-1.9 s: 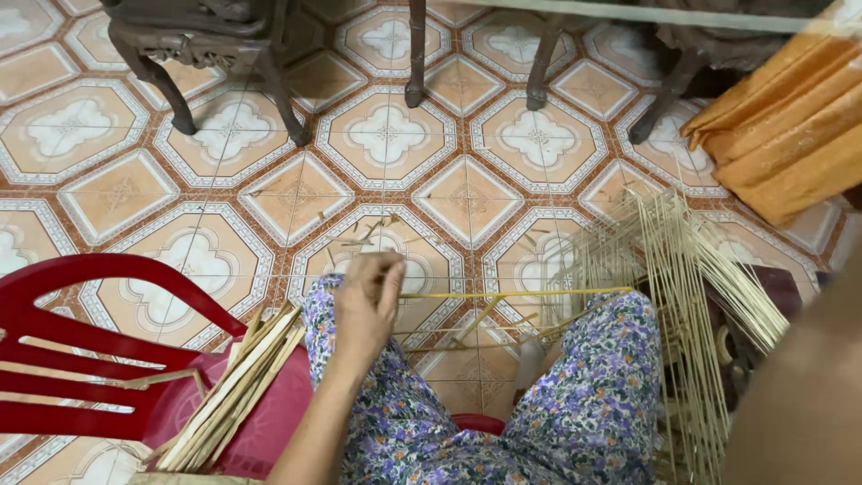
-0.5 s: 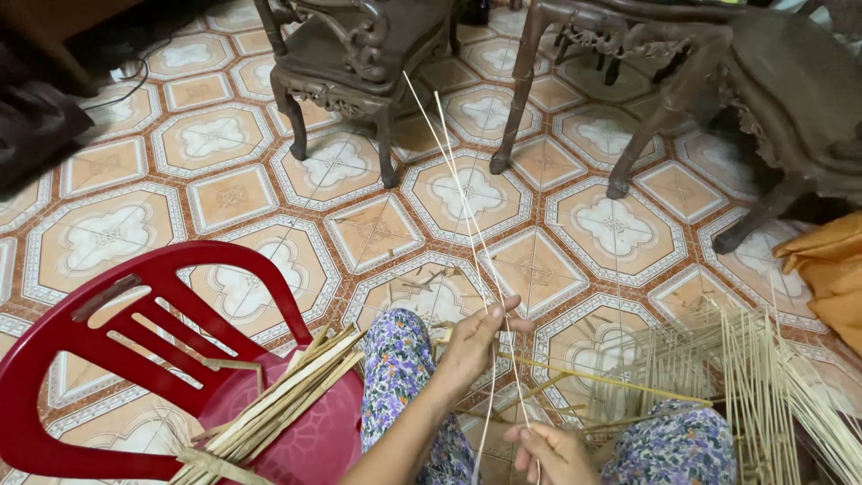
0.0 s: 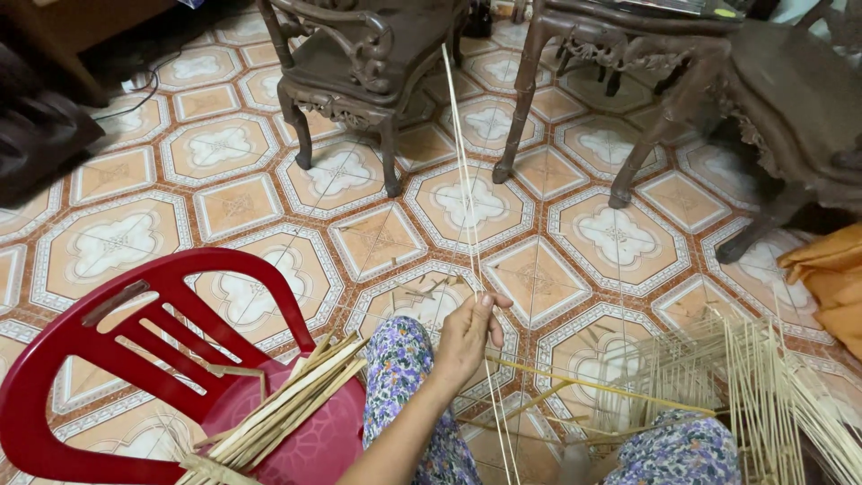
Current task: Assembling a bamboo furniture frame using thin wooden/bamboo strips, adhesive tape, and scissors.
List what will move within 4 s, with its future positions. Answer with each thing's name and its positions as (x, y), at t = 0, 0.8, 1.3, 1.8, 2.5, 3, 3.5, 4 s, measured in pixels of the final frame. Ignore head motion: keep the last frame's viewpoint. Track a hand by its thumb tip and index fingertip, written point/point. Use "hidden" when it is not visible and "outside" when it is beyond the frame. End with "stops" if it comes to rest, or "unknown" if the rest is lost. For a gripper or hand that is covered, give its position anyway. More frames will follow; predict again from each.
thin pale bamboo strip: (480, 290) (457, 238) (422, 222) (608, 289) (597, 343) (559, 363) (552, 360) (550, 364)
flat dried leaf binding strip: hidden (448, 327) (448, 327) (448, 327) (473, 273) (541, 247) (506, 243) (510, 268)
left hand: (487, 296)/(508, 304) (410, 174)/(435, 186) (350, 175)/(373, 179) (410, 196)/(422, 201) (475, 304)/(484, 304) (509, 285)/(524, 274) (474, 299)/(482, 274) (459, 347)/(451, 338)

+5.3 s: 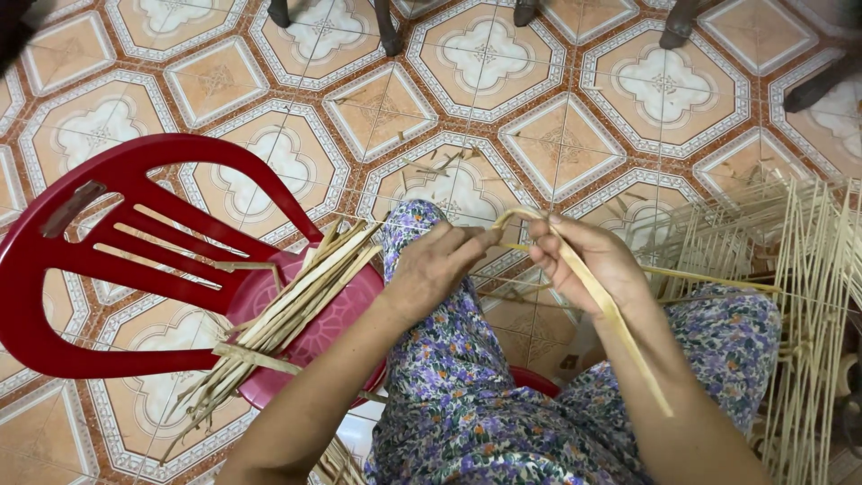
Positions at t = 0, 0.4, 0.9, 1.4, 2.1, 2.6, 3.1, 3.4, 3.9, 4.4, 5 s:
thin pale bamboo strip: (519, 247) (540, 247) (544, 246) (546, 254) (480, 239) (474, 237) (479, 240) (483, 242) (482, 240) (464, 235) (454, 216)
flat dried leaf binding strip: (593, 286) (564, 297) (535, 309) (523, 309) (527, 311) (554, 318) (559, 203) (543, 213) (518, 267) (573, 308) (581, 231)
left hand: (479, 259)/(493, 237) (491, 241)/(497, 228) (482, 242)/(494, 225) (540, 248)/(521, 246) (487, 216)/(475, 209) (501, 237)/(530, 238) (509, 249)/(505, 238) (513, 238)/(504, 226) (520, 229)/(510, 226) (485, 228)/(491, 237) (461, 208)/(471, 206)
right hand: (556, 218)/(539, 220) (533, 267)/(520, 254) (510, 259)/(498, 266) (510, 286)/(495, 291) (518, 290)/(502, 298) (540, 285)/(516, 288) (616, 221)/(569, 206) (538, 289)/(535, 268) (514, 268)/(508, 258) (544, 256)/(522, 269) (575, 210)/(558, 214)

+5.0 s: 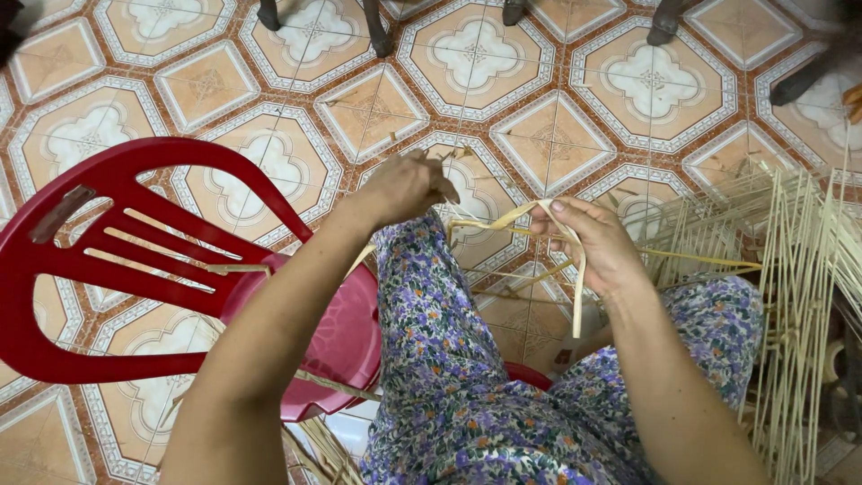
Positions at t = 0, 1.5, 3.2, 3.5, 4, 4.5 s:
thin pale bamboo strip: hidden hidden outside (577, 268) (484, 174) (489, 169)
flat dried leaf binding strip: (560, 226) (511, 200) (495, 206) stops
left hand: (444, 208)/(454, 205) (490, 218)/(485, 182) (649, 266)/(661, 204) (452, 142)/(472, 134) (468, 189)/(490, 194) (487, 174)/(492, 151)
right hand: (555, 206)/(540, 210) outside outside (754, 277)/(722, 262) (535, 314)/(515, 309) (524, 344)/(507, 346)

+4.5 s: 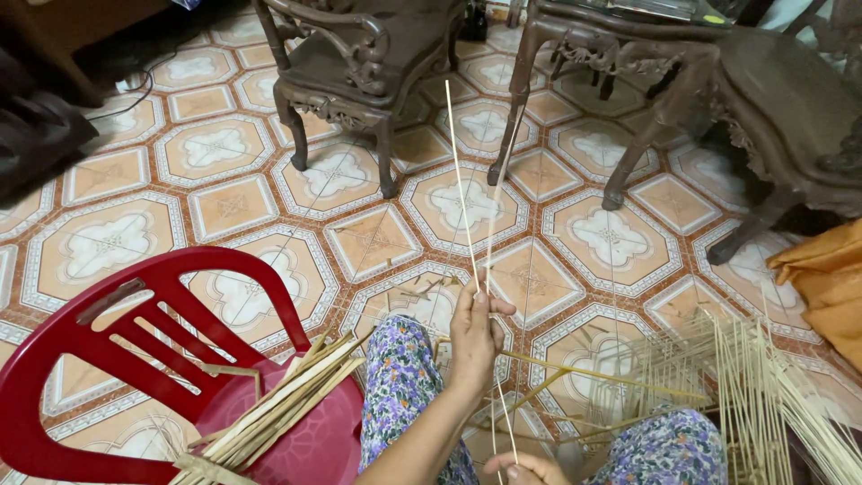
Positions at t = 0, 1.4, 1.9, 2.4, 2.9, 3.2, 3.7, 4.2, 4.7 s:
thin pale bamboo strip: (485, 290) (471, 255) (423, 265) (678, 287) (600, 325) (502, 296) (542, 350) (554, 363) (543, 360)
flat dried leaf binding strip: (490, 321) (490, 321) (490, 321) (490, 321) (559, 273) (557, 283) (515, 286) (562, 297) (524, 324)
left hand: (484, 294)/(488, 276) (475, 257)/(485, 241) (383, 226)/(389, 209) (484, 297)/(464, 311) (520, 331)/(513, 318) (524, 331)/(527, 330) (514, 335)/(517, 334) (496, 334)/(498, 317) (491, 349)/(492, 343)
right hand: (509, 467)/(493, 468) (521, 458)/(519, 456) (607, 380)/(610, 373) (758, 358)/(754, 361) (602, 333)/(610, 330) (531, 328)/(533, 324) (507, 349)/(501, 344) (502, 342)/(501, 341) (524, 331)/(526, 338)

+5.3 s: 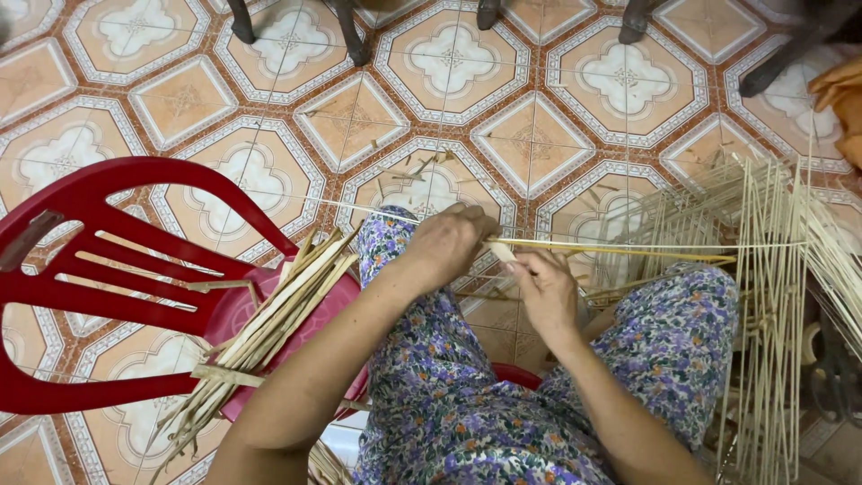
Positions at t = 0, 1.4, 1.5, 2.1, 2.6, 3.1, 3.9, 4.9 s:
thin pale bamboo strip: (552, 244) (554, 244) (556, 243) (544, 244) (538, 246) (470, 231) (421, 229) (426, 228)
flat dried leaf binding strip: (509, 259) (514, 261) (516, 264) (530, 298) (533, 305) (555, 304) (546, 208) (574, 270)
left hand: (484, 243)/(487, 235) (495, 218)/(467, 223) (501, 234)/(468, 247) (475, 203)/(448, 198) (539, 250)/(537, 247) (496, 220)/(493, 180) (520, 239)/(510, 234) (516, 260)/(524, 245)
right hand: (512, 264)/(513, 259) (510, 264)/(508, 262) (515, 264)/(508, 268) (523, 284)/(513, 289) (529, 299)/(516, 303) (552, 290)/(534, 291) (581, 242)/(553, 237) (573, 241)/(554, 252)

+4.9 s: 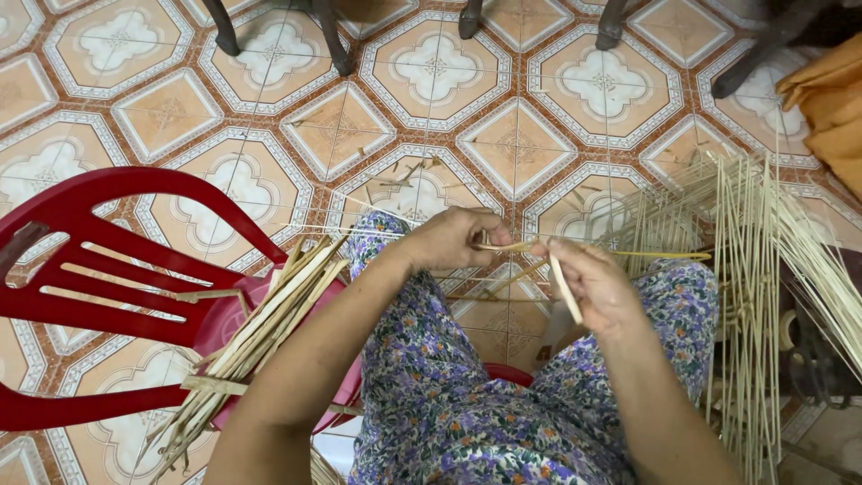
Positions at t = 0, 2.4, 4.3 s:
thin pale bamboo strip: (411, 234) (397, 235) (393, 242)
flat dried leaf binding strip: (555, 269) (511, 274) (508, 278)
left hand: (500, 262)/(507, 247) (506, 232)/(514, 231) (516, 235)/(517, 238)

